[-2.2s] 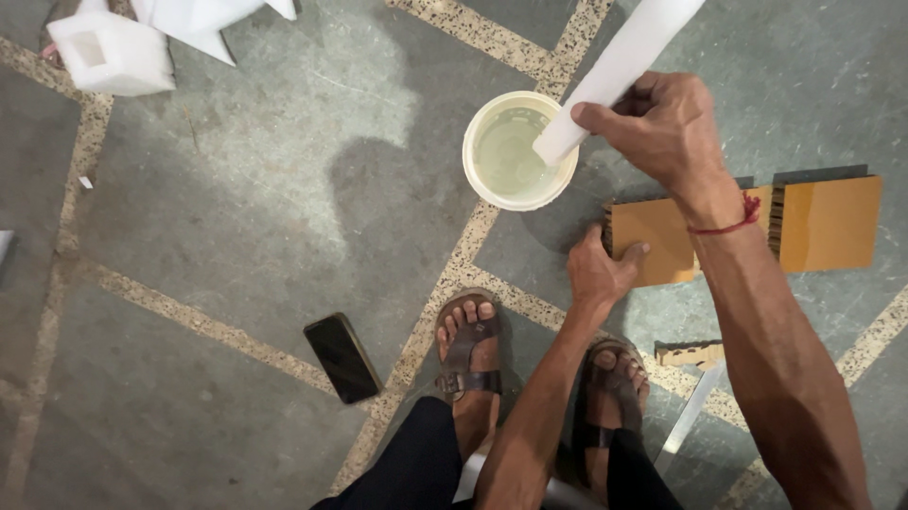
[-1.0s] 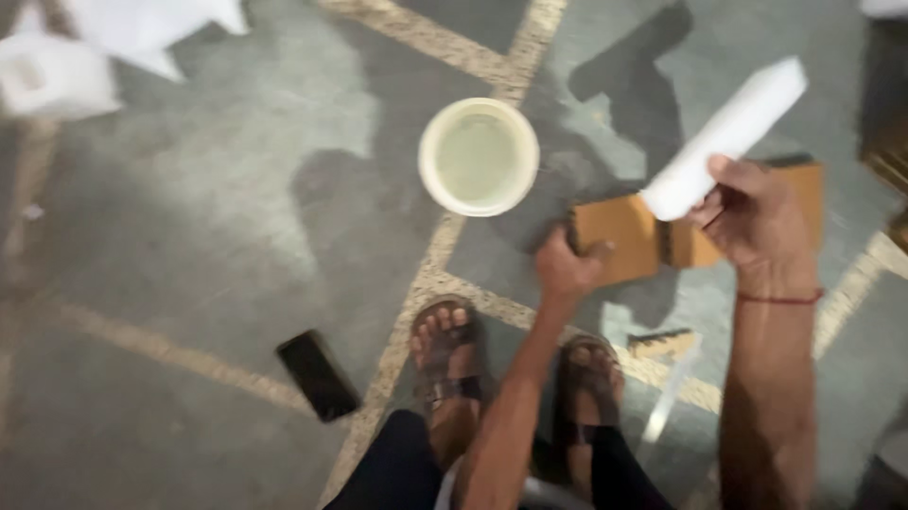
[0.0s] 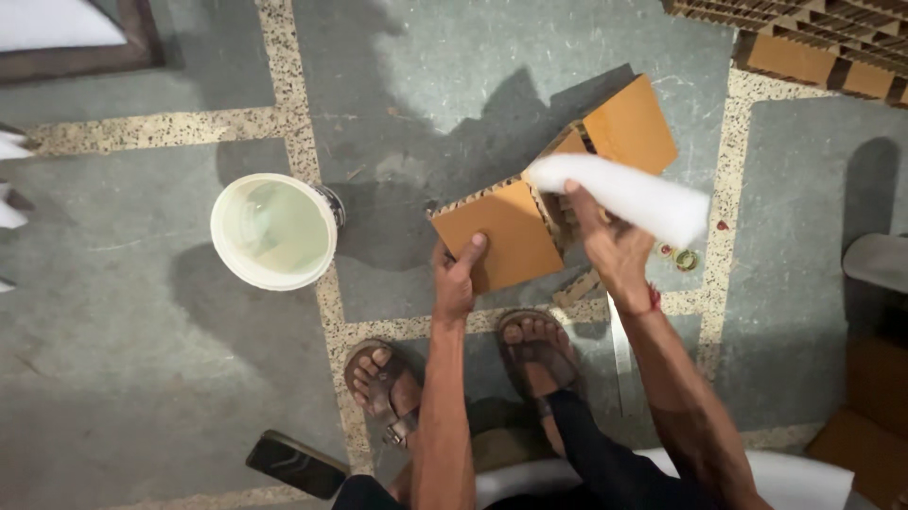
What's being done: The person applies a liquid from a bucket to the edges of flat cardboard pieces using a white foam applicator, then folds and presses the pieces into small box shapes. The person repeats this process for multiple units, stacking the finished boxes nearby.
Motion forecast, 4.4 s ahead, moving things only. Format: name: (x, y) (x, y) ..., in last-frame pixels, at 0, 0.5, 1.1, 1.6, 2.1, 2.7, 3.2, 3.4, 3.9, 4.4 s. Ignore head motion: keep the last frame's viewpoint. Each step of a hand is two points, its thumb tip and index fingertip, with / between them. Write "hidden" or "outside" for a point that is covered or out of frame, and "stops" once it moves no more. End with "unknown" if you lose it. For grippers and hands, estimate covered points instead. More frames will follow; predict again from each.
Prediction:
white foam applicator strip: (621, 195) (627, 203) (619, 146) (654, 217) (658, 248) (706, 264) (615, 300) (616, 299) (603, 211) (652, 214)
three-panel honeycomb cardboard piece: (565, 163) (564, 168) (568, 195) (596, 178) (573, 196) (567, 189) (563, 183) (564, 183) (554, 154) (569, 191)
left hand: (480, 237)/(479, 222) (472, 238)/(471, 224) (477, 241)/(478, 228) (499, 249)/(500, 234) (476, 244)/(478, 228) (469, 240)/(469, 224) (488, 240)/(474, 219) (490, 243)/(476, 222) (495, 246)/(475, 224) (510, 246)/(490, 222)
right hand: (573, 189)/(591, 166) (581, 222)/(594, 192) (565, 168)/(578, 142) (600, 217)/(616, 197) (608, 267)/(617, 240) (657, 301)/(660, 288) (579, 277)/(578, 252) (569, 267)/(573, 250) (548, 205)/(555, 190) (572, 191)/(590, 176)

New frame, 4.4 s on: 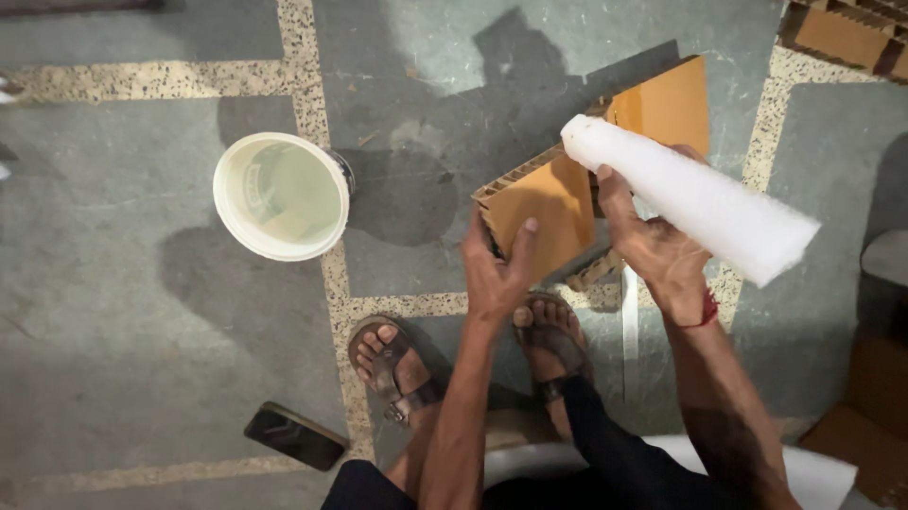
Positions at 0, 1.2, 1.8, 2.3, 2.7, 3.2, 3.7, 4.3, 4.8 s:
white foam applicator strip: (690, 198) (665, 265) (641, 228) (652, 190) (670, 274) (654, 252) (692, 245) (368, 111) (360, 116)
three-panel honeycomb cardboard piece: (596, 170) (593, 151) (592, 138) (589, 119) (583, 140) (576, 139) (533, 139) (542, 121) (539, 137)
left hand: (530, 225)/(509, 199) (508, 219)/(492, 195) (510, 215)/(492, 191) (510, 214)/(489, 187) (499, 210)/(480, 185) (488, 209)/(473, 186) (450, 190)/(412, 172) (463, 188)/(424, 176) (464, 189)/(426, 178)
right hand: (603, 169)/(625, 154) (612, 269)/(618, 255) (590, 224)/(595, 211) (641, 170)/(585, 156) (602, 267)/(610, 256) (601, 261)/(613, 238) (635, 249)/(631, 232) (373, 126)/(379, 134) (612, 63)/(629, 38)

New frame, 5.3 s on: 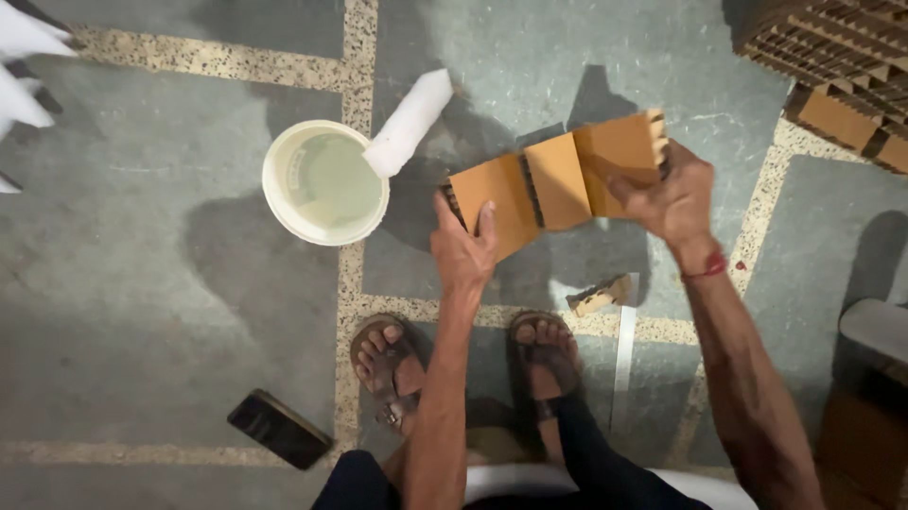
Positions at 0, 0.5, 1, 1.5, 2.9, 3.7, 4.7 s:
three-panel honeycomb cardboard piece: (558, 181) (556, 205) (581, 194) (578, 197) (596, 227) stops
left hand: (489, 204)/(451, 185) (511, 205)/(471, 159) (529, 203)/(497, 154) (528, 197)/(497, 151) (539, 260)/(497, 211) (499, 272)/(468, 240) (600, 321)/(594, 306)
right hand: (613, 174)/(634, 144) (577, 212)/(605, 192) (570, 218)/(600, 185) (566, 212)/(597, 184) (565, 271)/(603, 229) (659, 280)/(661, 261) (699, 276)/(701, 273)

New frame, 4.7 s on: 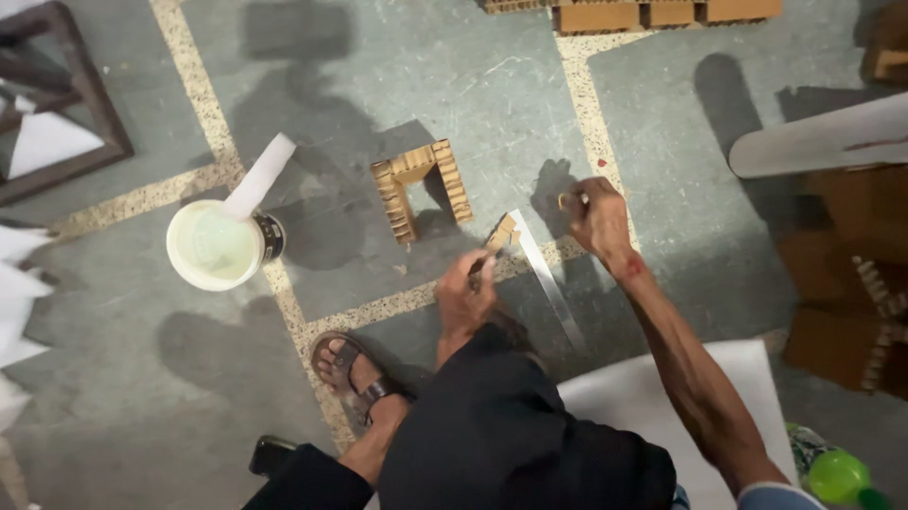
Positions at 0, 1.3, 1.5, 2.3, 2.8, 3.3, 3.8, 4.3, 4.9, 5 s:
thin rubber band: (565, 201) (409, 177) (416, 174) (445, 213) (449, 247) (450, 252) hidden hidden (444, 229) (446, 219)
left hand: (493, 261)/(484, 251) (350, 231)/(334, 169) (364, 225)/(363, 170) (412, 211)/(445, 173) (429, 236)/(466, 183) (440, 217)/(472, 179) (440, 211)/(472, 179) (442, 213)/(472, 178) (267, 316)/(300, 253) (263, 344)/(282, 293)
right hand: (570, 189)/(570, 186) (480, 198)/(456, 108) (472, 186)/(468, 112) (465, 205)/(467, 172) (473, 262)/(472, 178) (442, 257)/(504, 196) (430, 250)/(485, 207) (446, 246)/(500, 203) (452, 223)/(468, 205) (459, 217)/(475, 213)

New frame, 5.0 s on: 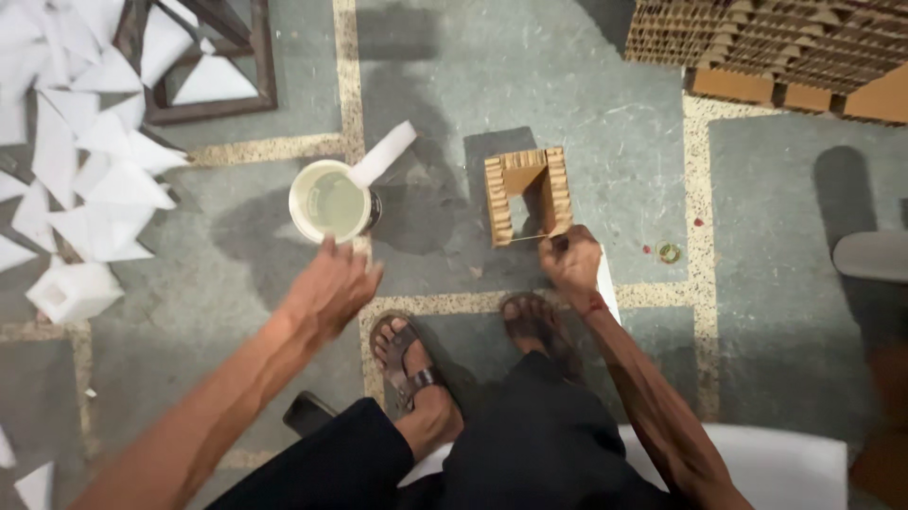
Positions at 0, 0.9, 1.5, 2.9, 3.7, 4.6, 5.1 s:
white foam applicator strip: (383, 154) (383, 154) (383, 154) (383, 154) (383, 154) (344, 187) (354, 132)
three-panel honeycomb cardboard piece: (526, 187) (526, 223) outside hidden hidden hidden hidden
three-panel honeycomb cardboard piece: hidden hidden outside hidden (500, 195) (464, 247) (487, 234)
left hand: (343, 302)/(372, 261) (386, 344)/(390, 310) (373, 340)/(390, 315) (405, 322)/(414, 271) (464, 263)/(463, 257) (430, 290)/(422, 304) (443, 256)/(436, 257)
right hand: (543, 239)/(558, 239) (557, 235)/(562, 230) outside unknown

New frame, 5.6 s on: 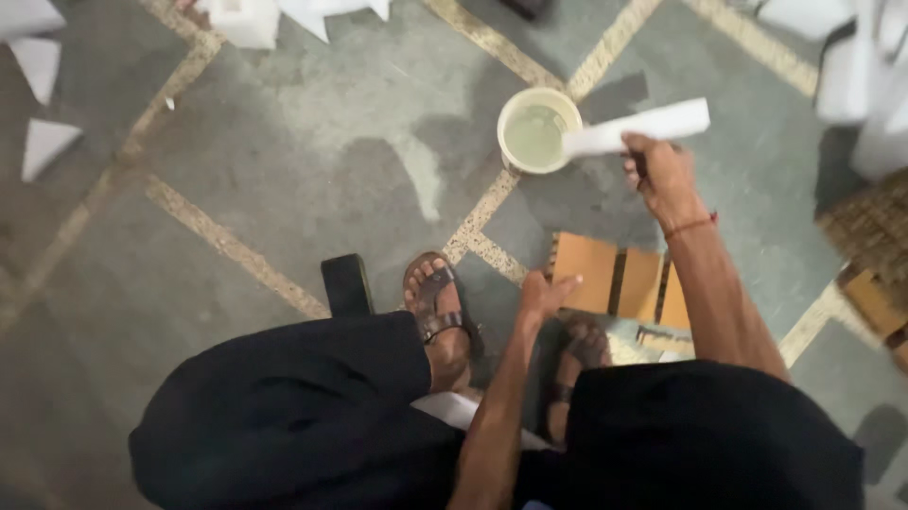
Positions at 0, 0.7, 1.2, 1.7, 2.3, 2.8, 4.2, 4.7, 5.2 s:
white foam applicator strip: (636, 129) (648, 116) (655, 124) (713, 223) (701, 326) (698, 258) (691, 321) (692, 332) (697, 232)
three-panel honeycomb cardboard piece: (640, 285) (651, 259) (649, 260) (657, 265) (644, 272) (638, 299) (622, 279) stops
left hand: (583, 274)/(567, 276) (594, 265)/(589, 251) (596, 273)/(592, 272) (577, 285)/(581, 276) (555, 295)/(561, 280) (545, 297)/(552, 288) (536, 295)/(543, 286) stops
right hand: (625, 132)/(624, 135) (631, 126)/(636, 124) (653, 131)/(648, 138) (713, 237)/(701, 227) (662, 308)/(676, 292) (664, 243)/(675, 233) (656, 317)/(666, 306) (657, 325)/(665, 317) (665, 221)/(666, 217)

